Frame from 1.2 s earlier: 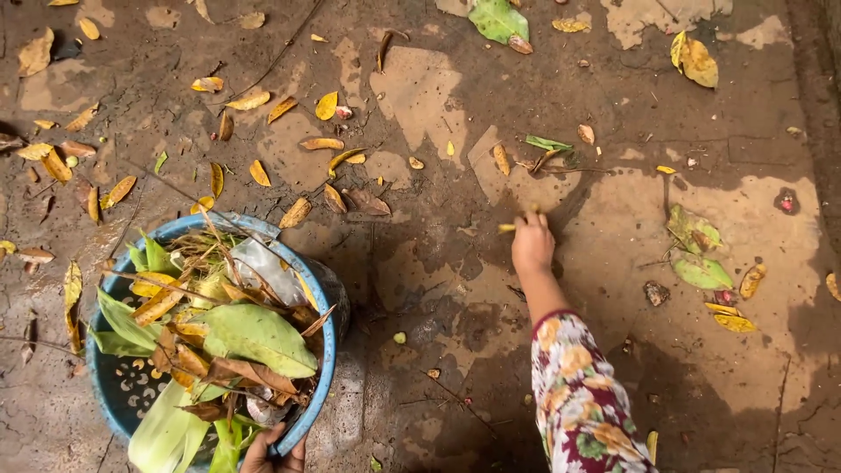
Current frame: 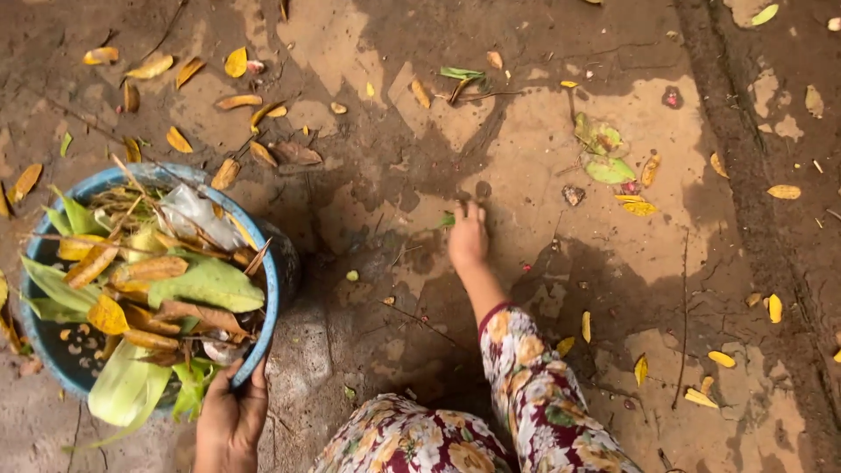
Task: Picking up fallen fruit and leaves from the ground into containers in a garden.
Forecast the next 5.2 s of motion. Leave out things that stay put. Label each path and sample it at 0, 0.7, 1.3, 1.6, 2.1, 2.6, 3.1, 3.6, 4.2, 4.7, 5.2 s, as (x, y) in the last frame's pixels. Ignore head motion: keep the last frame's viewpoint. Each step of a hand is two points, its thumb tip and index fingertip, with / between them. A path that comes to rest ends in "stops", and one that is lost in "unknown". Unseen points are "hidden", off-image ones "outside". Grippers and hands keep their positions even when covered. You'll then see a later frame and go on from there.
blue plastic basket of leaves: (151, 286) (158, 284) (176, 292) (183, 292) (182, 293) (179, 303) (158, 288) (320, 201) (439, 201) (465, 211) (514, 219)
broad dark green leaf: (445, 221) (389, 314) (220, 287) (631, 278) stops
small yellow leaf: (564, 347) (564, 347) (564, 347) (564, 347) (564, 347) (564, 347) (564, 347) (564, 347) (655, 327) hidden hidden
left hand: (234, 362)/(241, 356) (233, 370)/(241, 366) (241, 374)/(249, 370) (247, 369)/(256, 363) (247, 375)/(258, 367) (243, 382)/(257, 375) (218, 388)/(235, 369) (318, 305)/(334, 296) (418, 287)/(425, 292) (440, 295)/(452, 285) (466, 292)/(477, 282)
right hand: (465, 216)/(459, 202) (405, 318)/(388, 306) (287, 306)/(244, 269) (390, 310)/(382, 261) (369, 278)/(362, 273) (310, 223)/(305, 213) (435, 259)/(427, 254) (556, 348)/(579, 325) (629, 311)/(640, 310) (615, 377)/(640, 354) outside

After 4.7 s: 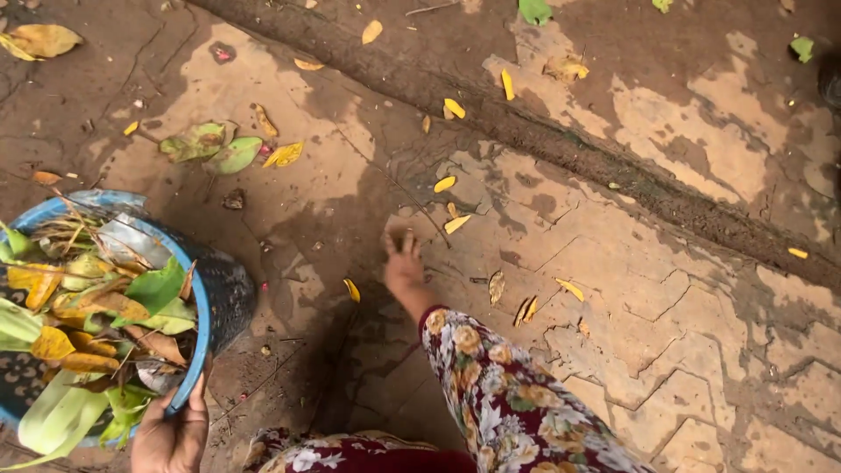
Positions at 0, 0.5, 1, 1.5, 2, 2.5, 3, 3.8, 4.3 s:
blue plastic basket of leaves: (105, 319) (156, 276) (160, 267) (163, 269) (158, 274) (146, 270) (162, 259) (180, 262) (180, 268)
dry tan leaf: (495, 286) (496, 284) (474, 273) hidden hidden hidden hidden hidden hidden
curled yellow-brown leaf: (526, 310) (498, 291) (474, 273) (206, 226) stops
narrow yellow leaf: (569, 288) (569, 288) (569, 288) (569, 288) (568, 291) (479, 211) hidden hidden hidden
pale yellow pointed leaf: (456, 223) (456, 223) (456, 223) (456, 223) (456, 223) (449, 218) (443, 213) (268, 224) hidden
left hand: (172, 389)/(188, 363) (186, 364)/(204, 338) (194, 353)/(203, 347) (191, 358)/(200, 353) (189, 362)/(201, 344) (190, 362)/(199, 360) (206, 348)/(214, 348) (223, 343)/(233, 341) (226, 354)/(234, 352)
right hand: (389, 263)/(384, 233) (496, 285)/(532, 289) (466, 274)/(467, 271) (337, 230)/(330, 218) (549, 282)/(551, 275) (432, 230)/(448, 198) (436, 210)/(438, 205) (256, 234)/(248, 216) (335, 223)/(341, 197)

